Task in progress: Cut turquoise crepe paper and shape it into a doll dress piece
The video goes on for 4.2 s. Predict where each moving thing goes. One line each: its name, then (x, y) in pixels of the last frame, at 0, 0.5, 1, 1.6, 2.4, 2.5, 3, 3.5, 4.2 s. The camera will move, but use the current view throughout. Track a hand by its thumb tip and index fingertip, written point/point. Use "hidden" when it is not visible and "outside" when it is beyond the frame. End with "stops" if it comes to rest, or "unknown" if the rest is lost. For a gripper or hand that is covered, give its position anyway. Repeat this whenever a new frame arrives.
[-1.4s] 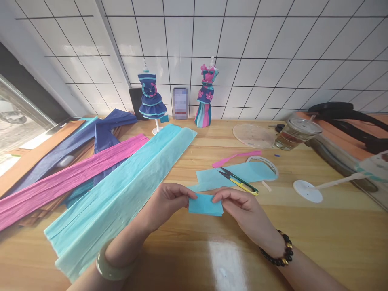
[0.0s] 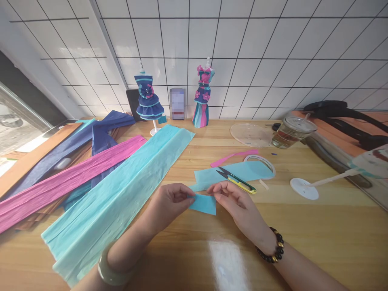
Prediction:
small turquoise crepe paper piece: (204, 204) (203, 212) (200, 207) (205, 195) (203, 194) (202, 194) (206, 194) (208, 193) (201, 205)
left hand: (195, 200)/(196, 199) (200, 202)/(200, 189) (192, 195)/(194, 184) (190, 187)/(193, 176) (199, 198)/(196, 178) (200, 199)/(197, 179) (197, 199)/(196, 178) (195, 198)/(197, 183) (195, 196)/(197, 181)
right hand: (215, 193)/(213, 197) (205, 201)/(205, 209) (208, 199)/(208, 207) (213, 191)/(215, 201) (215, 190)/(208, 183) (211, 199)/(207, 183) (212, 196)/(203, 187) (223, 184)/(221, 205) (212, 199)/(196, 195)

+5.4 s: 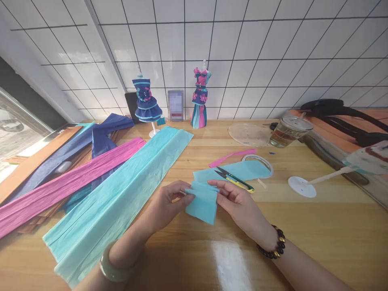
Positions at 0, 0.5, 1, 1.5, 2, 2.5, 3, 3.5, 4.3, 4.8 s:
small turquoise crepe paper piece: (202, 202) (198, 198) (197, 198) (199, 195) (200, 196) stops
left hand: (193, 195)/(197, 198) (190, 191)/(189, 198) (192, 192)/(191, 197) (195, 202)/(193, 175) (194, 200)/(197, 195) (193, 200)/(198, 198) (195, 199)/(199, 199) (194, 200)/(198, 201) (193, 200)/(198, 202) (196, 203)/(201, 205)
right hand: (212, 192)/(207, 183) (221, 185)/(219, 179) (208, 200)/(204, 199) (209, 201)/(204, 191) (211, 200)/(202, 193) (212, 201)/(202, 195) (211, 200)/(204, 199) (211, 201)/(205, 201) (211, 201)/(205, 201) (209, 204)/(203, 206)

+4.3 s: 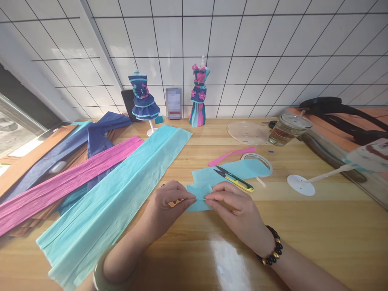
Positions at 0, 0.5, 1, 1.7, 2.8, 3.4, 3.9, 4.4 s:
small turquoise crepe paper piece: (199, 197) (200, 199) (199, 199) (199, 208) (196, 215) (187, 211) (187, 202) (189, 203)
left hand: (192, 200)/(197, 202) (195, 203)/(200, 205) (191, 201)/(195, 204) (184, 211)/(190, 211) (198, 200)/(196, 210) (184, 190)/(186, 204) (178, 179)/(191, 197) (192, 197)/(189, 182)
right hand: (211, 201)/(205, 201) (208, 204)/(202, 206) (212, 203)/(204, 204) (216, 182)/(205, 185) (203, 205)/(199, 199) (201, 220)/(190, 204) (205, 208)/(194, 199) (205, 204)/(193, 198)

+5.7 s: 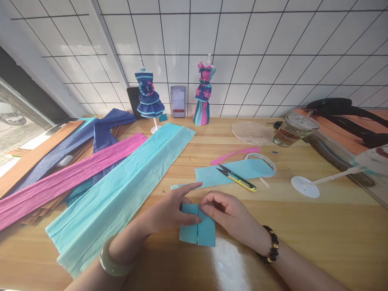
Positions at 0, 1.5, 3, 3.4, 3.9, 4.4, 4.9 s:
small turquoise crepe paper piece: (198, 226) (201, 219) (205, 212) (204, 212) (202, 209) (202, 200) (203, 202)
left hand: (200, 222)/(201, 185) (200, 208)/(200, 185) (203, 211)/(204, 186) (203, 211)/(204, 187) (198, 199)/(199, 182) (195, 193)/(195, 177) (203, 200)/(201, 181)
right hand: (203, 206)/(203, 213) (205, 199)/(203, 205) (208, 193)/(206, 197) (207, 194)/(205, 197) (212, 189)/(208, 196) (226, 176)/(214, 178) (208, 190)/(208, 180)

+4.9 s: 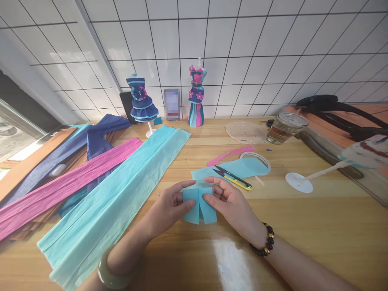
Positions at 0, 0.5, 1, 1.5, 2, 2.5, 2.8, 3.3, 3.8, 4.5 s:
small turquoise crepe paper piece: (199, 205) (197, 203) (191, 199) (193, 198) (194, 200) (193, 200) (193, 200) (193, 202) (193, 199) (187, 203)
left hand: (199, 203)/(197, 183) (199, 201)/(195, 183) (192, 192)/(190, 180) (191, 188)/(189, 179) (191, 188)/(188, 179) (189, 186)/(187, 177) (194, 193)/(187, 177) (195, 195)/(189, 177) (198, 193)/(200, 204) (191, 194)/(191, 202)
right hand: (204, 192)/(204, 182) (202, 198)/(201, 184) (199, 202)/(199, 185) (196, 206)/(199, 184) (197, 210)/(197, 185) (197, 209)/(197, 186) (195, 209)/(197, 185) (194, 210)/(197, 185) (193, 207)/(198, 183) (233, 181)/(225, 176)

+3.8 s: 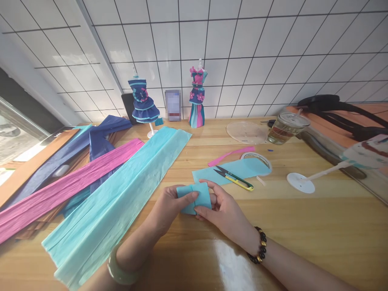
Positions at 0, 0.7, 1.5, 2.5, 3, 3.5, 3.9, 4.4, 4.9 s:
small turquoise crepe paper piece: (195, 199) (188, 203) (187, 204) (196, 215) (197, 214) (198, 207) (204, 216) (201, 224) (202, 220)
yellow and black thread snips: (233, 179) (227, 178) (226, 182) (219, 194) (216, 195) (220, 193) (219, 194) (217, 201) (220, 198)
left hand: (199, 194)/(201, 204) (192, 194)/(193, 202) (191, 194)/(191, 201) (198, 202)/(196, 210) (200, 202)/(200, 213) (199, 198)/(201, 213) (202, 206)/(203, 192) (205, 213)/(207, 204) (201, 208)/(197, 207)
right hand: (195, 207)/(199, 183) (234, 181)/(226, 176) (227, 185)/(222, 180) (207, 204)/(204, 194) (205, 205)/(203, 194) (208, 199)/(207, 190) (205, 202)/(203, 189) (207, 210)/(200, 195) (207, 206)/(204, 187)

